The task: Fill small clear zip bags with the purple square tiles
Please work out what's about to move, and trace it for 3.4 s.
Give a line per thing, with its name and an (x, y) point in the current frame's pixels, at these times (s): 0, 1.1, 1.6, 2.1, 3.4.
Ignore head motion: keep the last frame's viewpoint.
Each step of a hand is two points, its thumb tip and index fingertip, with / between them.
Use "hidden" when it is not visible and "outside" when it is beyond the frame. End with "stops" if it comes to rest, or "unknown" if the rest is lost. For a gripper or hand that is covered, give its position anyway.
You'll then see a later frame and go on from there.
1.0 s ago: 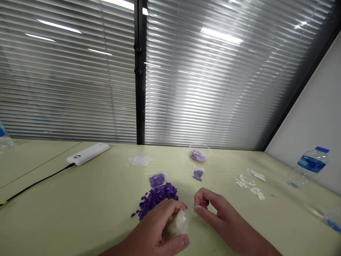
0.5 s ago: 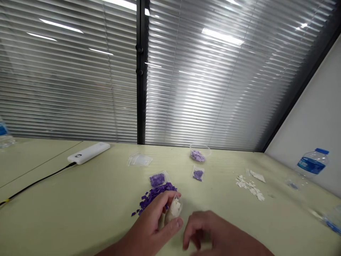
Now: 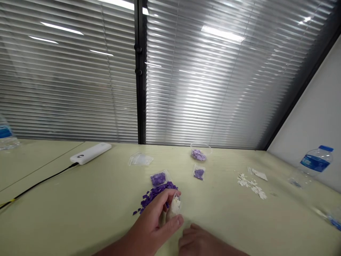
left hand: (177, 217)/(178, 197) (177, 217)/(179, 197) (175, 212)/(177, 195) (175, 211)/(177, 194) (181, 224)/(183, 201)

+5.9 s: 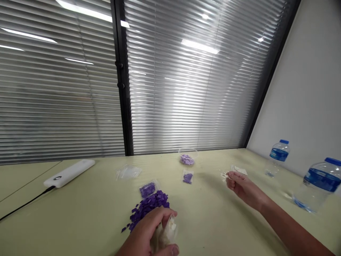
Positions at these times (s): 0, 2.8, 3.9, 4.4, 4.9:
left hand: (171, 252)/(176, 219) (172, 251)/(175, 217) (176, 252)/(177, 222) (175, 252)/(176, 226) (175, 249)/(176, 216)
right hand: (228, 174)/(231, 183) (187, 254)/(183, 246) (181, 210)/(188, 217) (178, 214)/(181, 228) (182, 224)/(181, 231)

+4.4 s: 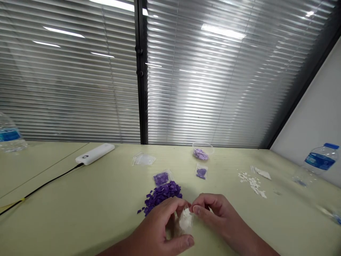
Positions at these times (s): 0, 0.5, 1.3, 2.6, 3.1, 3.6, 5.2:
clear zip bag full of white tiles: (185, 220) (183, 219) (178, 208) (182, 222) (180, 222) (179, 221) (183, 222)
left hand: (188, 242)/(190, 217) (188, 239)/(189, 208) (181, 218)/(184, 195) (188, 241)/(188, 212) (187, 237)/(189, 209) (187, 239)/(188, 208) unknown
right hand: (193, 206)/(194, 220) (197, 217)/(196, 223) unknown

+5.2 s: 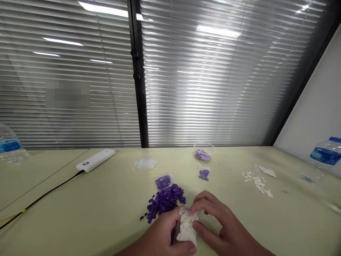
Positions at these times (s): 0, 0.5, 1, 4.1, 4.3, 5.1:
clear zip bag full of white tiles: (187, 228) (187, 228) (187, 227) (198, 222) (191, 222) hidden
flat whitish zip bag: (267, 171) (267, 171) (267, 171) hidden hidden (203, 221)

